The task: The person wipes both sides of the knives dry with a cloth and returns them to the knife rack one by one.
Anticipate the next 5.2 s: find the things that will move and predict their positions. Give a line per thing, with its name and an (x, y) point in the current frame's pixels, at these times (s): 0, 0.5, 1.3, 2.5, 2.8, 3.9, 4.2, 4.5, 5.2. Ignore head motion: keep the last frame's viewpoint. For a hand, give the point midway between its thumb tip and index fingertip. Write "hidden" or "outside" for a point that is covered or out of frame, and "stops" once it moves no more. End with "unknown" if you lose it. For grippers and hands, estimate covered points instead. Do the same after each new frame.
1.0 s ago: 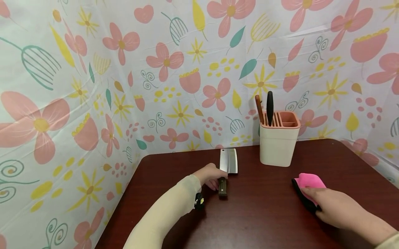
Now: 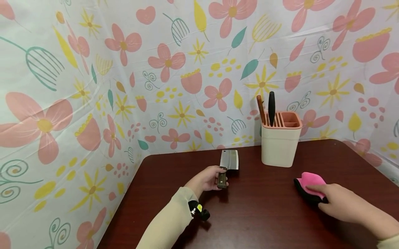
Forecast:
steel cleaver with dark wooden handle: (228, 165) (228, 164) (222, 155) (223, 158) (223, 159) (221, 157) stops
pink and black cloth: (311, 187) (312, 182) (289, 143) (224, 132) (224, 137) (222, 155) (224, 154) (224, 128) (216, 132)
left hand: (232, 170) (233, 168) (228, 161) (227, 166) (228, 167) (227, 166) stops
right hand: (319, 195) (320, 188) (301, 142) (232, 135) (233, 141) (234, 161) (236, 158) (236, 127) (226, 134)

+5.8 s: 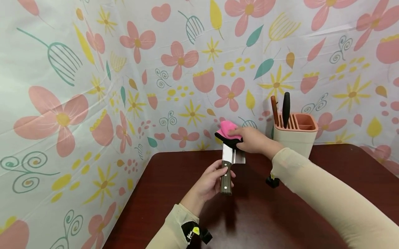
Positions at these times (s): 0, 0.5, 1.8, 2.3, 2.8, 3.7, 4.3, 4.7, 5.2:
pink and black cloth: (229, 134) (226, 143) (229, 155) (231, 126) (230, 132) (228, 149) (232, 156) (236, 150) (236, 127)
right hand: (239, 139) (238, 148) (242, 157) (243, 125) (241, 136) (240, 155) (244, 162) (249, 146) (248, 127)

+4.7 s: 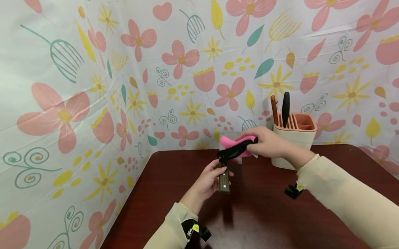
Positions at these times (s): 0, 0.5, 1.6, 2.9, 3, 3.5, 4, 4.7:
pink and black cloth: (236, 149) (236, 127) (231, 141) (237, 150) (238, 144) (233, 124) (229, 133) (228, 145)
right hand: (249, 145) (248, 126) (242, 147) (250, 150) (250, 141) (245, 126) (239, 137) (238, 151)

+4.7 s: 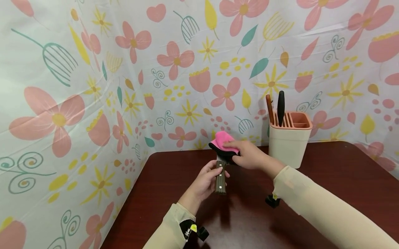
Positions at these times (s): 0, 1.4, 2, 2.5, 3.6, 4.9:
pink and black cloth: (224, 145) (221, 157) (221, 159) (222, 162) (226, 177) (228, 185)
left hand: (230, 165) (223, 161) (223, 159) (223, 160) (228, 165) (228, 169)
right hand: (234, 150) (232, 163) (230, 165) (232, 170) (239, 186) (241, 194)

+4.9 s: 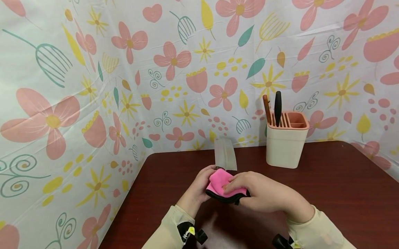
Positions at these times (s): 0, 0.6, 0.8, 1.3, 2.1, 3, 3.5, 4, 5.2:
pink and black cloth: (225, 186) (224, 190) (223, 191) (234, 184) (224, 172) (222, 186) (225, 194) (230, 174) (220, 182)
right hand: (238, 195) (237, 200) (237, 201) (245, 184) (234, 179) (235, 196) (239, 204) (243, 176) (231, 190)

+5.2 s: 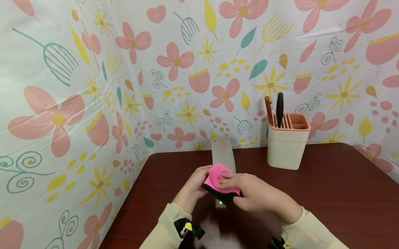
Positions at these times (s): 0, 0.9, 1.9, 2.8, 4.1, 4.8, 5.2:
steel cleaver with dark wooden handle: (223, 165) (216, 162) (213, 163) (213, 166) (214, 158) (214, 161) (214, 162)
pink and black cloth: (221, 182) (221, 196) (237, 184) (244, 174) (247, 169) (250, 166) (251, 164)
left hand: (224, 169) (220, 166) (215, 162) (217, 167) (217, 168) (219, 168) (221, 169)
right hand: (233, 190) (234, 204) (250, 181) (256, 173) (260, 169) (263, 165) (265, 165)

